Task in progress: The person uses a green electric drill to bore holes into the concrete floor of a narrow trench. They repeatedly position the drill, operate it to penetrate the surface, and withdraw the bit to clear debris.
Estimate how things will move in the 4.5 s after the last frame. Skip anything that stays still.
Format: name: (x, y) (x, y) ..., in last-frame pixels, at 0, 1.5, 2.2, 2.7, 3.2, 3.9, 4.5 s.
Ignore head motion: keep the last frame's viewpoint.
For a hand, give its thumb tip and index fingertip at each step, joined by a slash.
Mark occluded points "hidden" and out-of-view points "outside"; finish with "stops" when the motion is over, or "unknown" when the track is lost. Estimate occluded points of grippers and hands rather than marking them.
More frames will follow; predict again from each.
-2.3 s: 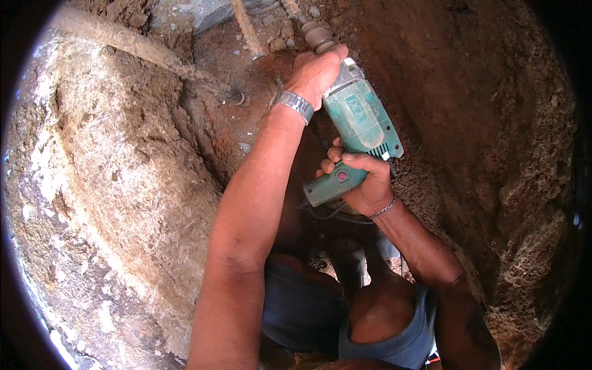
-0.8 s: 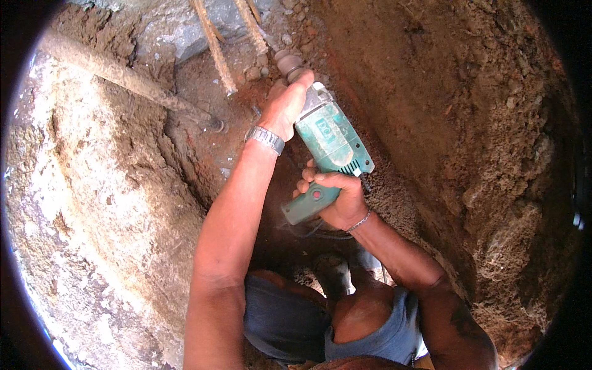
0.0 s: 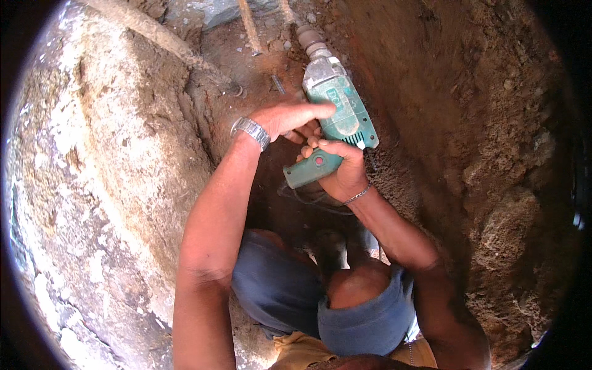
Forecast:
green electric drill: (339, 111) (338, 106) (337, 104) (336, 103) (335, 103) (334, 103) (338, 99)
left hand: (335, 111)/(325, 110) (306, 167)/(311, 125) (308, 168)/(312, 124) (307, 168)/(311, 123) (306, 166)/(310, 124) (307, 166)/(310, 127) (309, 160)/(314, 120)
right hand: (326, 143)/(317, 134) (318, 131)/(313, 122) (317, 129)/(313, 121) (315, 128)/(311, 119) (312, 129)/(309, 118) (312, 128)/(308, 119) (315, 124)/(310, 115)

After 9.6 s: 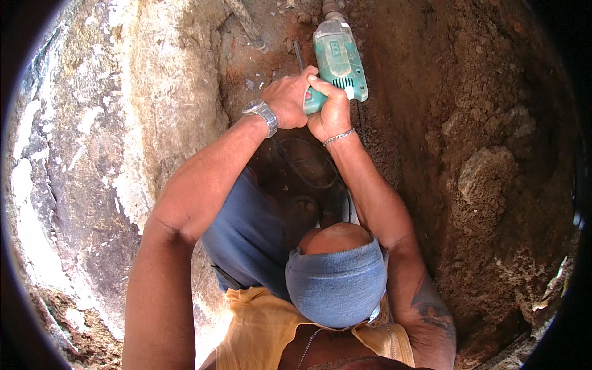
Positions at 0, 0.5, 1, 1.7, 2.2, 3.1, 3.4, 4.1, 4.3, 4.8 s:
green electric drill: (339, 62) (340, 63) (339, 65) (338, 70) (333, 72) (329, 71) (329, 74) (336, 71) stops
left hand: (300, 109)/(314, 77) (300, 108)/(314, 77) (301, 111)/(315, 78) (299, 115)/(312, 83) (293, 118)/(307, 91) (303, 123)/(295, 97) (307, 116)/(318, 122) (279, 97)/(298, 90) (279, 98)/(299, 89) (281, 103)/(299, 96)
right hand: (311, 78)/(311, 71) (311, 78)/(313, 70) (313, 80)/(314, 73) (359, 83)/(343, 71) (344, 77)/(338, 69) (339, 74)/(333, 69) (341, 75)/(333, 71) (348, 73)/(339, 68) stops

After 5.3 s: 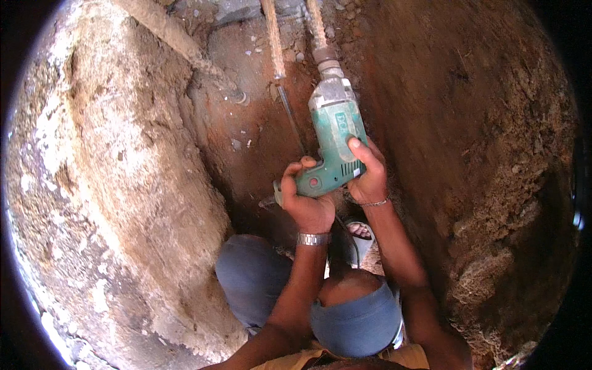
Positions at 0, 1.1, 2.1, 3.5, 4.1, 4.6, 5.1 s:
left hand: (284, 175)/(297, 166) (278, 173)/(288, 168) (275, 174)/(291, 168) (264, 182)/(265, 169) (263, 180)/(292, 165) (264, 178)/(292, 170) (261, 176)/(286, 165)
right hand: (352, 141)/(341, 129) (352, 138)/(331, 131) (355, 136)/(333, 130) (364, 130)/(339, 124) (345, 138)/(338, 127) (342, 141)/(336, 130) (378, 123)/(358, 107)

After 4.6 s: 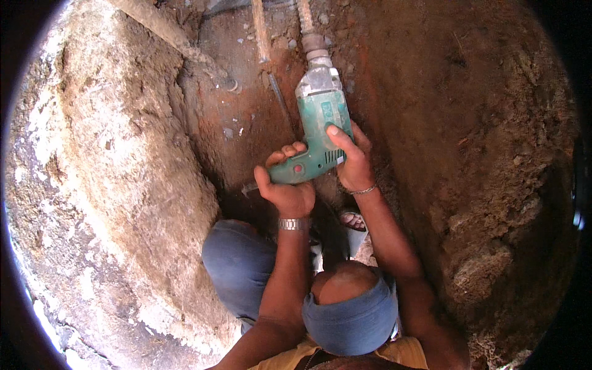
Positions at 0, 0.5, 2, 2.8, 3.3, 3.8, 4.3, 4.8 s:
left hand: (253, 165)/(281, 157) (250, 163)/(274, 151) (252, 163)/(281, 161) (273, 156)/(283, 156) stops
right hand: (333, 127)/(327, 116) (370, 108)/(351, 93) (330, 122)/(338, 96) (333, 119)/(335, 96) (330, 118)/(334, 95) (330, 119)/(332, 96) (335, 117)/(336, 94) (330, 121)/(333, 97)

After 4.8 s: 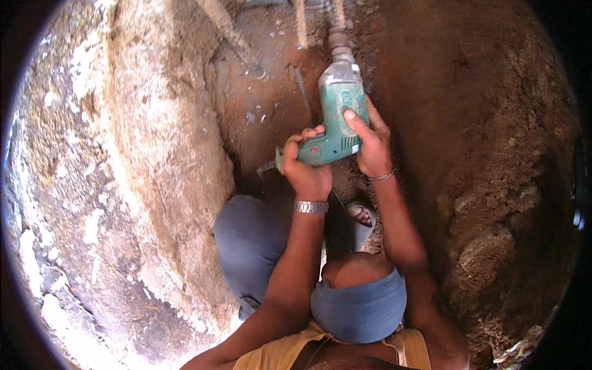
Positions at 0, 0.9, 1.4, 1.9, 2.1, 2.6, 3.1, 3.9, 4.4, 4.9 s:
green electric drill: (341, 114) (341, 111) (347, 109) (341, 107) (341, 107) (338, 110) (341, 113) (335, 114) (329, 110) (330, 111)
left hand: (294, 140)/(300, 138) (293, 140)/(303, 134) (321, 154)/(312, 129) (303, 155)/(301, 135) (308, 154)/(308, 135) (303, 153)/(303, 136) (308, 156)/(309, 139) (298, 158)/(300, 137) (291, 153)/(293, 135) (291, 157)/(293, 134)
right hand: (350, 113)/(353, 94) (345, 117)/(361, 95) (357, 112)/(358, 91) (345, 110)/(352, 90) (348, 110)/(357, 90) (342, 112)/(353, 93) (378, 114)/(348, 105) (353, 118)/(341, 110) (350, 111)/(339, 104) (351, 110)/(338, 104)

